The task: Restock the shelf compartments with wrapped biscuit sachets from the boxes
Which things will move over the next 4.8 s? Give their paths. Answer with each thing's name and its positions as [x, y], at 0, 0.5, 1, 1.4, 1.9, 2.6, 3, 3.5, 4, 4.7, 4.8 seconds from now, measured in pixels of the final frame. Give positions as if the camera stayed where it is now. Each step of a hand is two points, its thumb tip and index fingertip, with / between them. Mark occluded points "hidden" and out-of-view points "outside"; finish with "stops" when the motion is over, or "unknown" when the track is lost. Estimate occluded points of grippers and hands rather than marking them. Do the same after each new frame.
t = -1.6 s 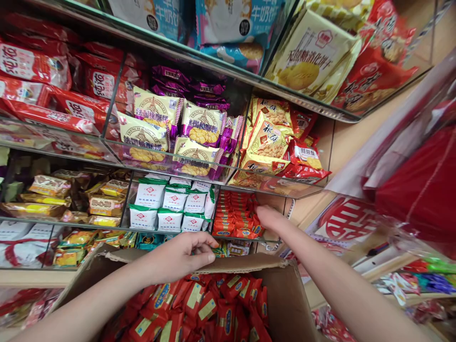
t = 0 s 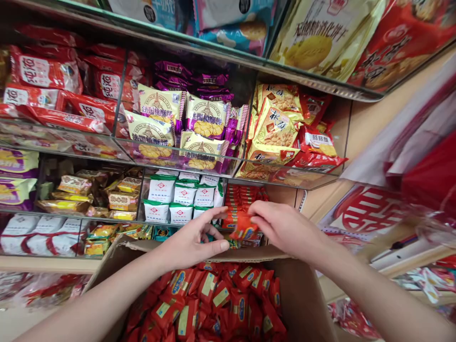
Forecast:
red biscuit sachet: [243, 225] [222, 226] [268, 212] [266, 216] [267, 217] [268, 217] [268, 217] [268, 217] [268, 217] [271, 217] [274, 219]
left hand: [226, 244]/[227, 212] [223, 231]/[219, 223] [225, 238]/[225, 232] [225, 240]/[224, 236] [226, 241]/[225, 237] [225, 242]/[225, 241] stops
right hand: [255, 218]/[252, 219] [231, 232]/[229, 223] [276, 205]/[271, 208] [269, 216]/[259, 207] [270, 214]/[266, 212] [262, 308]/[262, 307] [277, 213]/[271, 215] [261, 306]/[258, 313] [258, 271]/[255, 275] [272, 212]/[268, 206] [274, 212]/[274, 210]

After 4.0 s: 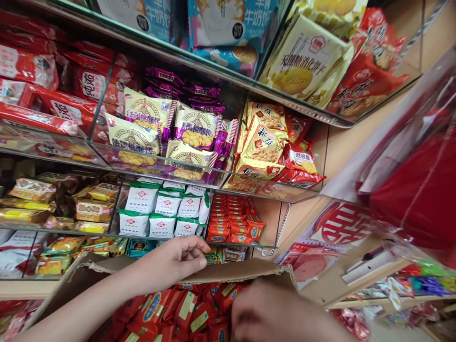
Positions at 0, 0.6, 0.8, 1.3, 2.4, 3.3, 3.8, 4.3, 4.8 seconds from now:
right hand: [242, 290]/[239, 294] [258, 224]/[254, 218] [260, 224]/[261, 222] [260, 225]/[262, 222] [256, 231]/[258, 231] [258, 223]/[258, 224] unknown

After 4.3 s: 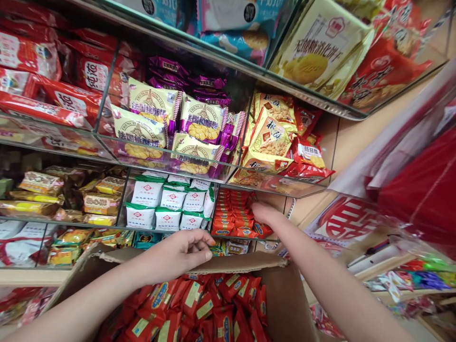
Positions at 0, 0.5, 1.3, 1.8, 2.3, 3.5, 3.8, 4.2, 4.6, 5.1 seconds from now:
red biscuit sachet: hidden hidden [224, 289] [252, 230] [260, 226] [256, 225] [255, 225] [250, 227] hidden hidden
left hand: [214, 253]/[214, 251] [220, 257]/[219, 254] [217, 272]/[223, 262] [217, 250]/[216, 249] [215, 254]/[215, 252] stops
right hand: [255, 212]/[251, 211] [248, 309]/[239, 303] [229, 282]/[225, 278] [255, 227]/[257, 216] [257, 220]/[261, 216] [255, 221]/[254, 220] [254, 222]/[254, 220] [250, 229]/[246, 230] [244, 228]/[241, 225] [240, 228]/[237, 224]

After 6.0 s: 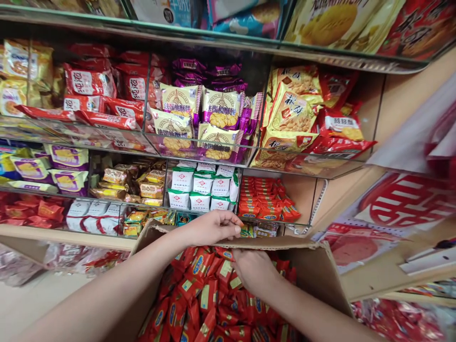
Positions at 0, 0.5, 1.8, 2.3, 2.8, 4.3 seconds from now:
red biscuit sachet: hidden [240, 248] [258, 182] [255, 183] [251, 181] hidden

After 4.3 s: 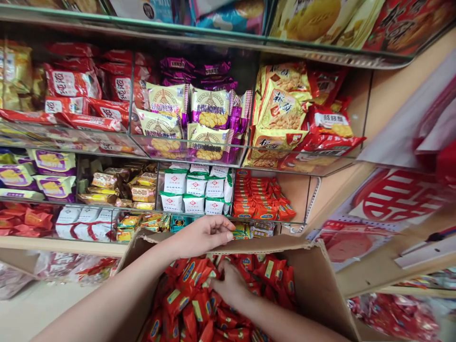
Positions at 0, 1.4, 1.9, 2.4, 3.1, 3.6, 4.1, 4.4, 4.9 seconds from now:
red biscuit sachet: [209, 276] [230, 214] [253, 179] [247, 181] [243, 180] hidden hidden hidden hidden
red biscuit sachet: hidden hidden hidden hidden hidden hidden [220, 271] [224, 284] [226, 213]
left hand: [235, 235]/[236, 234] [219, 214]/[220, 199] [229, 223]/[230, 213] [231, 226]/[232, 224] [236, 230]/[236, 231] [234, 232]/[237, 230] [235, 235]/[237, 231] [233, 230]/[236, 226] [225, 218]/[223, 214]
right hand: [212, 279]/[218, 275] [239, 221]/[246, 206] [254, 179]/[256, 175] [243, 173]/[246, 165] [242, 178]/[243, 169] [234, 297]/[223, 298] [208, 272]/[211, 279] [233, 288]/[241, 287] [234, 225]/[237, 217]

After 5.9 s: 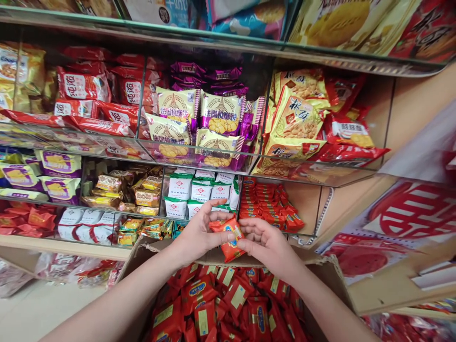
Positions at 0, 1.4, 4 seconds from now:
red biscuit sachet: [230, 237] [251, 185] [254, 182]
left hand: [236, 235]/[227, 204] [240, 240]/[241, 234] [229, 214]/[238, 231]
right hand: [242, 241]/[241, 223] [249, 183]/[251, 175] unknown

